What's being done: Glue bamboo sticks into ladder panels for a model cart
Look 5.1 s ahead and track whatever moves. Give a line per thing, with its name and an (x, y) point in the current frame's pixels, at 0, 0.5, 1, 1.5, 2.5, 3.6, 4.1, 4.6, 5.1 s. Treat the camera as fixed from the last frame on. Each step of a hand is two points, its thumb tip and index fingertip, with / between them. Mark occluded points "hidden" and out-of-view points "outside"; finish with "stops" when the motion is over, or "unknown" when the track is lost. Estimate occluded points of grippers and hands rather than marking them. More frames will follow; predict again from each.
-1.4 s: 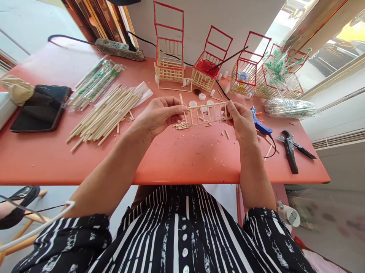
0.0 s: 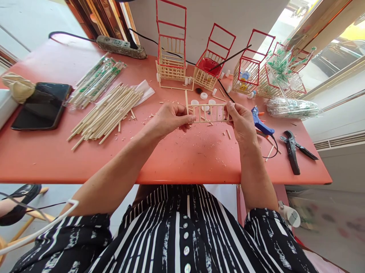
bamboo ladder panel: (208, 113) (209, 113) (208, 112) (210, 112) (208, 111) (194, 122) (192, 123) stops
left hand: (199, 119)/(191, 122) (201, 118)/(191, 122) (200, 118)/(191, 122) (202, 106)/(193, 118) (195, 114)/(186, 118) (181, 117)/(176, 111) (173, 113)/(172, 113) (160, 68)/(152, 92) (192, 160)/(195, 161)
right hand: (227, 96)/(225, 113) (226, 97)/(225, 113) (227, 98)/(225, 112) (228, 98)/(226, 112) (227, 97)/(225, 112) (211, 116)/(210, 122) (213, 119)/(210, 121) (226, 107)/(223, 112) (299, 107)/(274, 116)

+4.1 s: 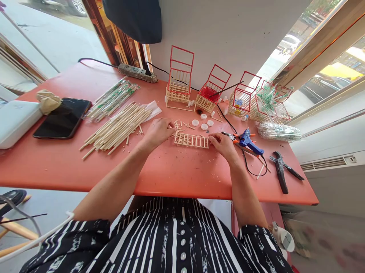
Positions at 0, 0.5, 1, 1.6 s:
left hand: (175, 130)/(174, 131) (170, 99)/(161, 115) (190, 175)/(193, 175) (195, 144)/(192, 146)
right hand: (210, 137)/(207, 138) (221, 129)/(218, 132) (274, 138)/(257, 142) (209, 154)/(197, 135)

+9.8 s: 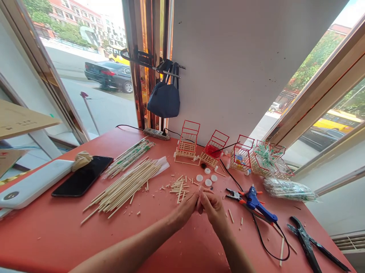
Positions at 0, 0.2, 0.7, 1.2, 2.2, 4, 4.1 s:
left hand: (204, 184)/(212, 197) (205, 187)/(208, 199) (208, 193)/(215, 198) (206, 194)/(191, 206) (211, 210)/(194, 216) (191, 183)/(188, 191) (191, 183)/(188, 191)
right hand: (200, 194)/(198, 213) (203, 193)/(203, 209) (217, 192)/(211, 199) (290, 214)/(287, 213) (239, 216)/(238, 224) (286, 165)/(284, 166) (283, 167)/(281, 169)

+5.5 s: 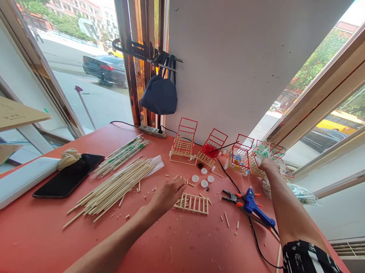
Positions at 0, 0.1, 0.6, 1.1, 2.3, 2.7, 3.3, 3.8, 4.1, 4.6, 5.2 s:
translucent hot glue stick: hidden hidden hidden hidden hidden (299, 204) (224, 262) (230, 257) (225, 257) (217, 257) (224, 249)
left hand: (184, 184)/(179, 193) (184, 185)/(179, 193) (184, 186)/(179, 194) (184, 186)/(178, 193) (185, 186)/(181, 194) (196, 192)/(192, 198) (211, 204)/(208, 208) (216, 214)/(211, 212) (216, 232)/(218, 234) (212, 255)/(211, 261) (213, 248)/(212, 248)
right hand: (257, 165)/(260, 162) (258, 168)/(260, 165) (263, 166)/(264, 164) (261, 167)/(264, 163) (281, 176)/(279, 176) (307, 219)/(302, 225) (233, 268)/outside (222, 234)/(217, 247) (219, 234)/(216, 251) (217, 258)/(220, 272) (220, 249)/(217, 257)

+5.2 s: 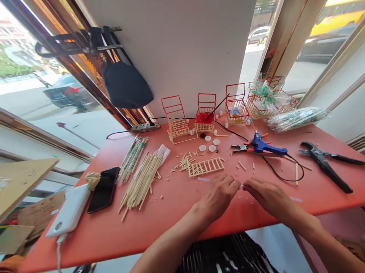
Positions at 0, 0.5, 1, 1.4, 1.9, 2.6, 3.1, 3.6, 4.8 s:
translucent hot glue stick: (244, 189) (234, 187) (233, 187) (231, 186) (227, 185) (229, 186) (228, 183) (227, 182) (221, 180)
left hand: (234, 192)/(234, 192) (230, 187)/(233, 189) (227, 183)/(232, 184) (229, 183)/(232, 185) (225, 182)/(229, 185) (224, 182)/(227, 187) (226, 181)/(230, 178) (224, 180)/(230, 176) (222, 176)/(225, 177)
right hand: (240, 191)/(241, 196) (240, 186)/(241, 191) (233, 182)/(235, 189) (233, 182)/(235, 189) (230, 182)/(230, 187) (230, 183)/(229, 187) (231, 180)/(229, 185) (228, 180)/(228, 184) (226, 179)/(225, 182)

